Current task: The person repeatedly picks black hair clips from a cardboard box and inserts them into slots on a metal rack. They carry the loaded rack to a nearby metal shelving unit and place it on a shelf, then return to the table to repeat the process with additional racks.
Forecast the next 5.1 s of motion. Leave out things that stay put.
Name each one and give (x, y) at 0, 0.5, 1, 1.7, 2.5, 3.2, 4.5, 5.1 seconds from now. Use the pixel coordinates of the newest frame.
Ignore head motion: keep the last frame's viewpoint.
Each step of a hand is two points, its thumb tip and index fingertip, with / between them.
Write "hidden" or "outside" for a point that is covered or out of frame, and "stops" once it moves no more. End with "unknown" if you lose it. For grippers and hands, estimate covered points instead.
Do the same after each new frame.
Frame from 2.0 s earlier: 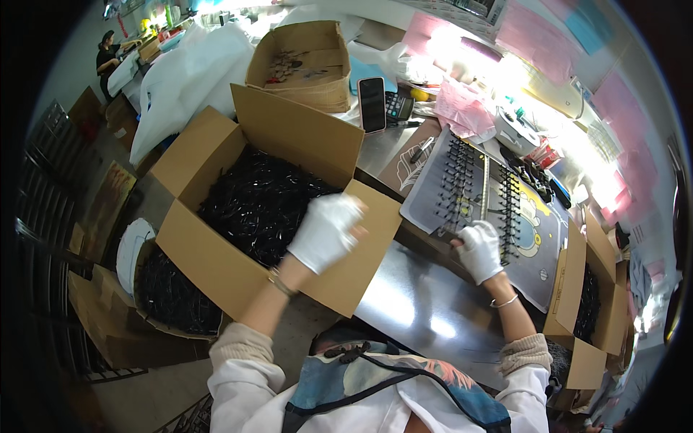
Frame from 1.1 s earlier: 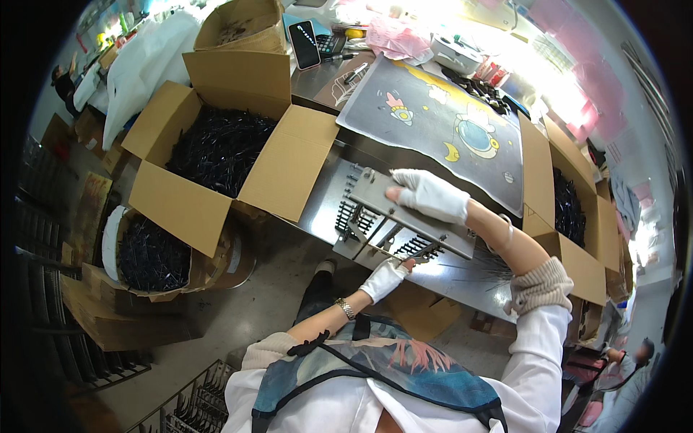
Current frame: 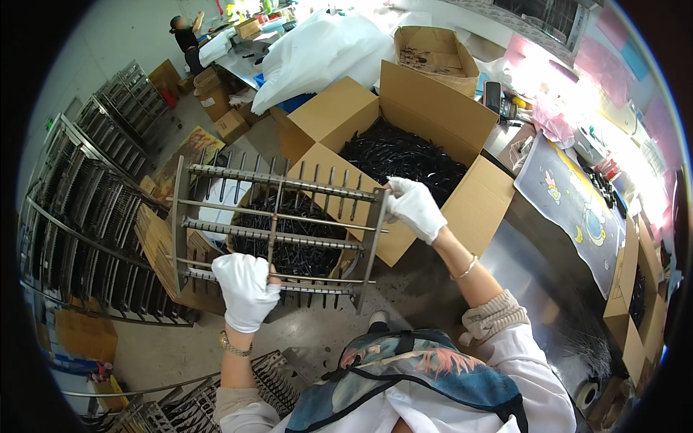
metal rack with pegs: (275, 231) (258, 227) (259, 185) (355, 160) (380, 354) outside hidden hidden
metal rack with pegs: hidden hidden hidden hidden hidden hidden outside (325, 395)
thin metal wires: (352, 189) (433, 185) (346, 227) (471, 341) hidden hidden hidden hidden
left hand: (269, 270)/(263, 278) (252, 238)/(247, 239) (248, 203)/(245, 204) (311, 184)/(301, 185) (382, 368)/(379, 371) outside outside (350, 403)/(354, 420)
right hand: (385, 196)/(381, 201) (473, 176)/(466, 179) (376, 232)/(370, 226) (507, 314)/(509, 309) (464, 297)/(459, 299) (389, 366)/(389, 358) (460, 365)/(463, 365) (395, 378)/(382, 354)

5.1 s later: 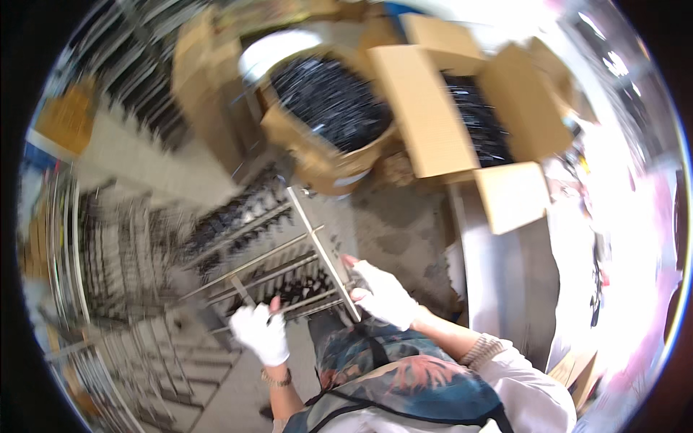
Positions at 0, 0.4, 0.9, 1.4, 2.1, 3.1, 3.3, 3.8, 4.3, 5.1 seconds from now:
metal rack with pegs: (265, 265) (629, 223) (606, 250) (599, 245) (599, 251) (599, 251) (570, 241) (583, 244) (588, 241) (588, 241)
bunch of black plastic strips: hidden hidden hidden hidden (583, 258) (587, 250) (584, 260) (587, 235) hidden hidden
left hand: (276, 301)/(268, 323) (583, 248)/(577, 251) (531, 285)/(543, 280) (558, 270)/(573, 255) (591, 263)/(586, 264) (590, 262)/(584, 260) (586, 269)/(585, 266) (588, 244)/(586, 251) (524, 165)/(542, 151) (601, 264)/(598, 262)
right hand: (352, 296)/(349, 263) (620, 332)/(613, 269) (576, 259)/(593, 247) (558, 281)/(570, 292) (573, 304)/(570, 295) (582, 310)/(577, 316) (545, 290)/(538, 269) (552, 284)/(547, 264) (565, 301)/(565, 301) (596, 273)/(593, 278)

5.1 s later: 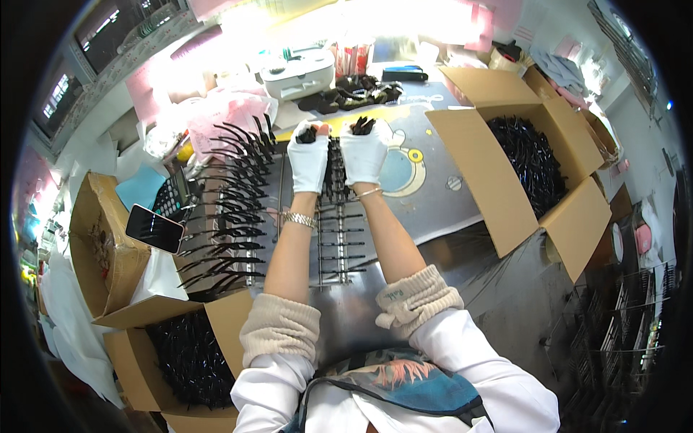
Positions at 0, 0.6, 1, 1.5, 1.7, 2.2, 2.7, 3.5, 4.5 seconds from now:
metal rack with pegs: (284, 216) (284, 216) (284, 216) (284, 216) (284, 216) (291, 209) (285, 213) (341, 192) (333, 196)
bunch of black plastic strips: (363, 128) (366, 162) (437, 181) hidden hidden hidden hidden hidden hidden
bunch of black plastic strips: (306, 136) (308, 140) (304, 138) (296, 136) (298, 138) (372, 149) (266, 140) (177, 365) hidden
left hand: (328, 126)/(324, 133) (325, 128)/(320, 134) (320, 127)/(316, 132) (316, 127)/(316, 131) (320, 126)/(319, 131) (366, 149)/(370, 143) (288, 128)/(290, 127) (203, 370)/(178, 363) (282, 205)/(288, 222)
right hand: (345, 127)/(353, 129) (382, 139)/(373, 137) (421, 174)/(420, 183) (430, 193)/(436, 164) (361, 196)/(347, 195) (357, 194)/(340, 202) (339, 199)/(336, 198) (391, 166)/(397, 150) (368, 169)/(360, 185)

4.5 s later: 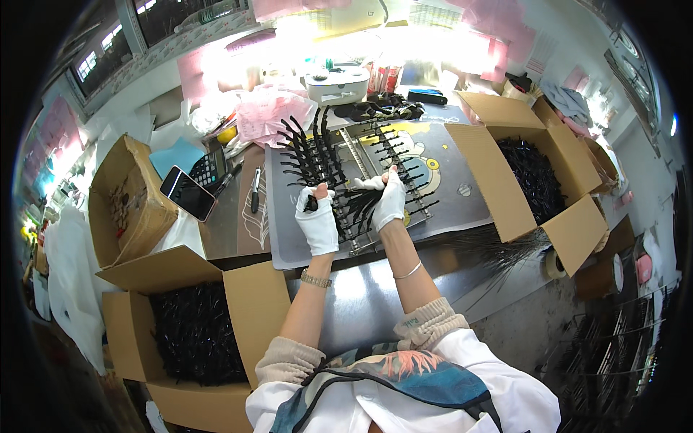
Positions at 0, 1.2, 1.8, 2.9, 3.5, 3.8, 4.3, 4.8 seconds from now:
bunch of black plastic strips: (311, 202) (215, 280) hidden hidden hidden hidden hidden hidden
bunch of black plastic strips: hidden hidden (336, 128) (346, 125) (311, 180) (373, 135) (350, 159) hidden
bunch of black plastic strips: hidden hidden (300, 132) (297, 139) (324, 113) (330, 118) (301, 136) (296, 138)
left hand: (321, 183)/(322, 199) (230, 264)/(226, 277) (322, 134)/(296, 121) (313, 131)/(310, 132) (337, 118)/(324, 119) (339, 123)/(332, 122) (312, 136)/(311, 133) (308, 132)/(304, 132)
right hand: (394, 165)/(386, 177) (390, 214)/(389, 194) (320, 132)/(344, 117) (332, 126)/(332, 124) (306, 183)/(311, 173) (357, 129)/(353, 138) (360, 125)/(351, 134) (354, 166)/(357, 153)

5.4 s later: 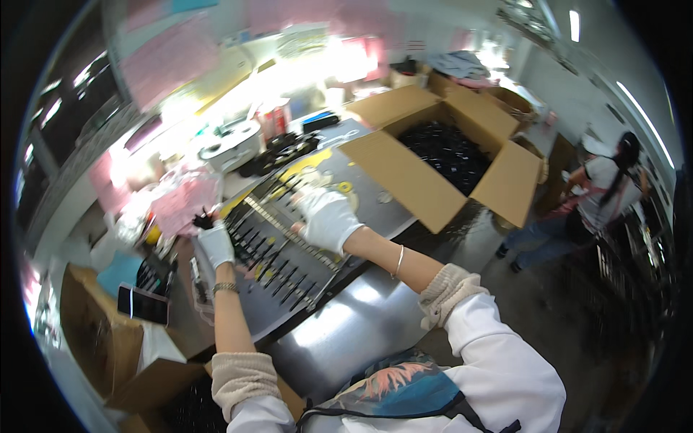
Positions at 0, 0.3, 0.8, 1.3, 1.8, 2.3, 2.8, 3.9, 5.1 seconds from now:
metal rack with pegs: (284, 236) (284, 237) (286, 238) (283, 245) (286, 256) (289, 252) (279, 240) (271, 246) (359, 369)
bunch of black plastic strips: (204, 221) (198, 242) (220, 269) (180, 279) (174, 369) hidden hidden hidden hidden
left hand: (216, 212)/(214, 215) (201, 228)/(207, 230) (198, 270)/(211, 262) (181, 267)/(203, 272) (182, 357)/(193, 370) (324, 344)/(309, 332) (313, 295)/(319, 300) (292, 296)/(298, 295) (406, 349)/(406, 345)
right hand: (298, 218)/(305, 194) (302, 215)/(320, 195) (301, 219)/(317, 200) (294, 224)/(310, 201) (318, 236)/(318, 223) (352, 274)/(350, 274) (327, 269)/(334, 261) (331, 256)/(317, 232) (391, 373)/(373, 351)

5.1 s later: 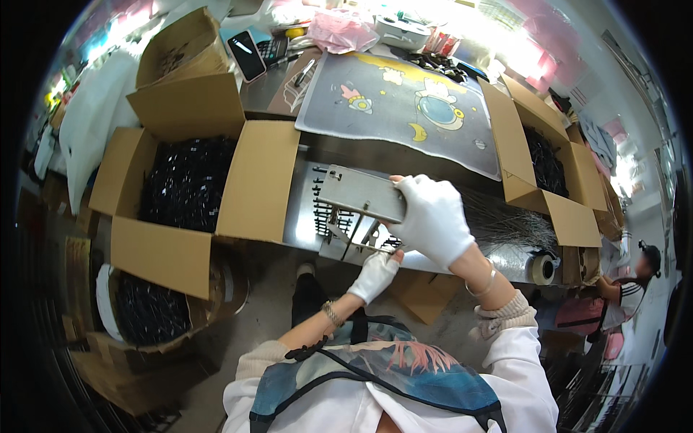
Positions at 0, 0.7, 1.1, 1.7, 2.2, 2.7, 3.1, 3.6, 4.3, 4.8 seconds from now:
metal rack with pegs: (357, 214) (164, 309) (125, 344) (117, 336) (121, 330) (103, 304) (106, 294) (116, 275) (236, 394) outside
thin metal wires: hidden hidden (136, 276) (132, 275) (206, 210) (150, 308) (376, 247) (442, 216) hidden hidden
left hand: (399, 252)/(399, 255) (179, 350)/(179, 369) (136, 363)/(137, 378) (125, 354)/(125, 367) (124, 337)/(122, 346) (107, 317)/(106, 329) (106, 305)/(105, 313) (110, 299)/(107, 304) (243, 399)/(255, 406) outside
right hand: (386, 223)/(396, 182) (267, 202)/(263, 200) (153, 263)/(158, 263) (147, 258)/(153, 264) (246, 160)/(236, 164) (158, 301)/(160, 294) (432, 182)/(420, 181) (480, 230)/(478, 228) (334, 282)/(331, 282) (319, 325)/(313, 320)

